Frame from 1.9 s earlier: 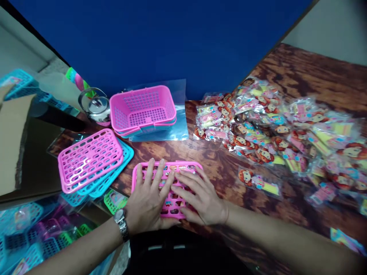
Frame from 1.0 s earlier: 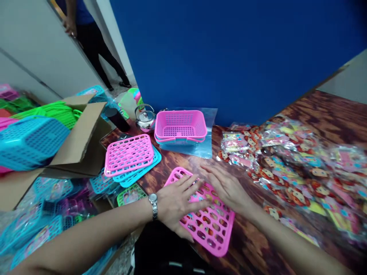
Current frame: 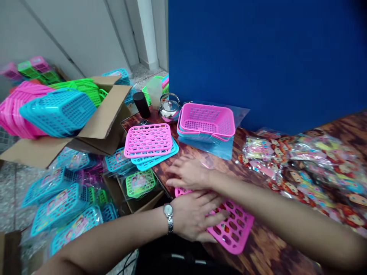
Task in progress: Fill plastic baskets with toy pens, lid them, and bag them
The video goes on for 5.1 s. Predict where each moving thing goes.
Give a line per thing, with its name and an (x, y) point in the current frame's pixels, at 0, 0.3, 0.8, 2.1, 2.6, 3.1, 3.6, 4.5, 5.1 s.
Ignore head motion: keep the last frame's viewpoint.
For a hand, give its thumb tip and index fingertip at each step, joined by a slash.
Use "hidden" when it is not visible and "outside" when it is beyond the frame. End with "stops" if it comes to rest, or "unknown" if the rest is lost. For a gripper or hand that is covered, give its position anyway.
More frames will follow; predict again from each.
pink lidded basket of toy pens: (214, 214) (212, 206) (209, 206) (212, 202) (212, 202) (236, 216) (247, 230) stops
stack of pink and blue baskets: (206, 125) (206, 125) (206, 125) (135, 130) (139, 130) stops
clear plastic bag: hidden hidden hidden (208, 130) (210, 130) (239, 149) (262, 182) (270, 174) (270, 177)
left hand: (221, 246)/(229, 214) (221, 245)/(229, 212) (220, 250)/(232, 213) (139, 145)/(135, 139) (158, 160)/(157, 145) (221, 194)/(220, 169) (252, 168)/(241, 156) (229, 147)/(217, 124) (228, 141)/(233, 142)
right hand: (169, 180)/(171, 171) (163, 187)/(176, 185) (185, 171)/(179, 157) (220, 145)/(218, 140) (228, 137)/(222, 135) (247, 142)/(241, 143) (255, 169)/(263, 174) (279, 179)/(278, 186) (306, 184)/(285, 168)

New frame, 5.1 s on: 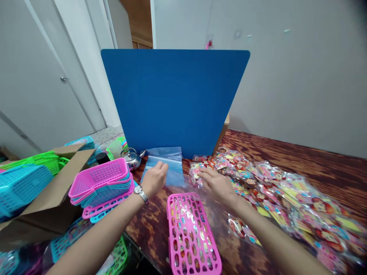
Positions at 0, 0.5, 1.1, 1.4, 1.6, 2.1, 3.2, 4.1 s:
pink lidded basket of toy pens: (192, 233) (192, 233) (192, 233) (192, 233) (192, 233) (192, 233) (192, 244) (192, 239)
clear plastic bag: (192, 185) (190, 185) (183, 134) (182, 172) (182, 178) (183, 192) (183, 194) (184, 189)
left hand: (162, 170)/(166, 169) (164, 179)/(170, 179) (150, 146)/(154, 127) (160, 181)/(170, 166) (162, 189)/(169, 174) (167, 203)/(172, 188) (168, 217)/(170, 198) (168, 204)/(171, 203)
right hand: (204, 181)/(196, 176) (198, 178)/(195, 175) (219, 140)/(211, 124) (203, 177)/(195, 170) (198, 182)/(192, 172) (199, 198)/(192, 185) (200, 210)/(195, 195) (204, 206)/(200, 202)

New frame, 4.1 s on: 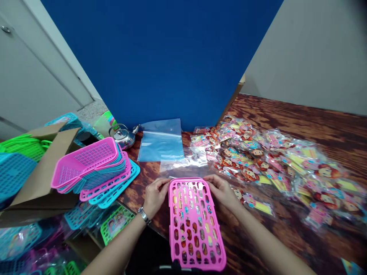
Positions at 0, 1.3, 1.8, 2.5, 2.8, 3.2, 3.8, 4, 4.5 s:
pink lidded basket of toy pens: (196, 222) (197, 225) (196, 228) (197, 229) (195, 230) (195, 232) (186, 199) (184, 195) (179, 194)
clear plastic bag: (184, 167) (188, 168) (187, 185) (187, 189) (186, 190) (187, 193) (193, 183) (194, 182) (191, 182)
left hand: (168, 183)/(171, 182) (168, 189)/(174, 183) (167, 225)/(176, 214) (176, 198)/(180, 193) (175, 205)/(181, 200) (179, 228)/(183, 214) (170, 211)/(173, 200) (168, 206)/(170, 196) (161, 199)/(165, 192)
right hand: (206, 182)/(202, 178) (211, 184)/(208, 185) (221, 219)/(213, 214) unknown

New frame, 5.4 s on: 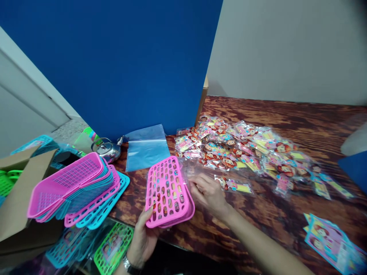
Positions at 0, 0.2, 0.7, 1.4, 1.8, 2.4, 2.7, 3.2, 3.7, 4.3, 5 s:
pink lidded basket of toy pens: (168, 192) (166, 190) (176, 186) (181, 182) (181, 183) (180, 185) (180, 184) (180, 184) (178, 181) (178, 183) (175, 179)
left hand: (154, 207)/(155, 199) (154, 205)/(153, 196) (164, 200)/(164, 194) (163, 190)/(166, 182) (161, 189)/(165, 190) (162, 212)/(164, 212) (155, 187)/(157, 182) (167, 183)/(169, 176) (171, 205)/(165, 188) (169, 190)/(169, 183) (171, 194)/(163, 180)
right hand: (192, 184)/(187, 184) (193, 195)/(188, 195) (189, 206)/(182, 190) (194, 200)/(186, 189) (194, 200)/(187, 190) (195, 202)/(189, 193) (193, 204)/(192, 194) (191, 204)/(190, 183) (193, 204)/(189, 191) (194, 179)/(190, 175) (198, 185)/(197, 194)

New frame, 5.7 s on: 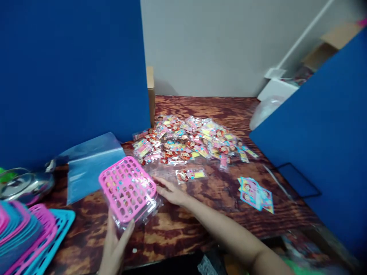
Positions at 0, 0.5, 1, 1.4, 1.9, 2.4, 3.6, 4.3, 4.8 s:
clear plastic bag: (131, 194) (128, 193) (125, 192) (123, 196) (116, 200) (108, 206) stops
cartoon picture card: (249, 191) (250, 193) (244, 190) (220, 185) (161, 247) (144, 228) (139, 212) (122, 196) (113, 189)
right hand: (155, 189)/(152, 176) (247, 188)/(259, 192) (255, 184)/(255, 184) (227, 180)/(228, 180) (178, 221)/(174, 217) (162, 227)/(165, 222) (149, 225)/(155, 219) (137, 225)/(127, 207) (134, 215)/(120, 198)

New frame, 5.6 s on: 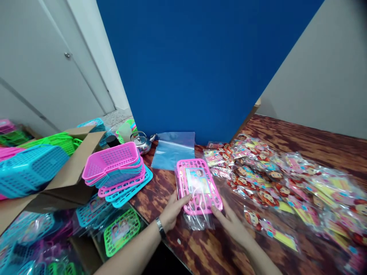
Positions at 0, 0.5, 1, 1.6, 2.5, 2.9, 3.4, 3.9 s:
pink lidded basket of toy pens: (198, 187) (203, 192) (164, 243) (103, 243) (108, 227) stops
stack of pink and blue baskets: (112, 165) (112, 165) (112, 165) (112, 165) (111, 165) (112, 172) (118, 175) (144, 189)
clear plastic bag: (198, 193) (204, 198) (166, 243) (106, 242) (108, 231) stops
cartoon picture card: (197, 181) (202, 188) (151, 247) (95, 245) (110, 223) stops
left hand: (191, 196)/(190, 187) (195, 207)/(188, 189) outside/(141, 236) (106, 248)/(107, 246) (113, 225)/(114, 223) (87, 181)/(92, 174) (90, 193)/(91, 182) (129, 232)/(133, 220)
right hand: (213, 205)/(212, 190) (222, 215)/(217, 203) unknown

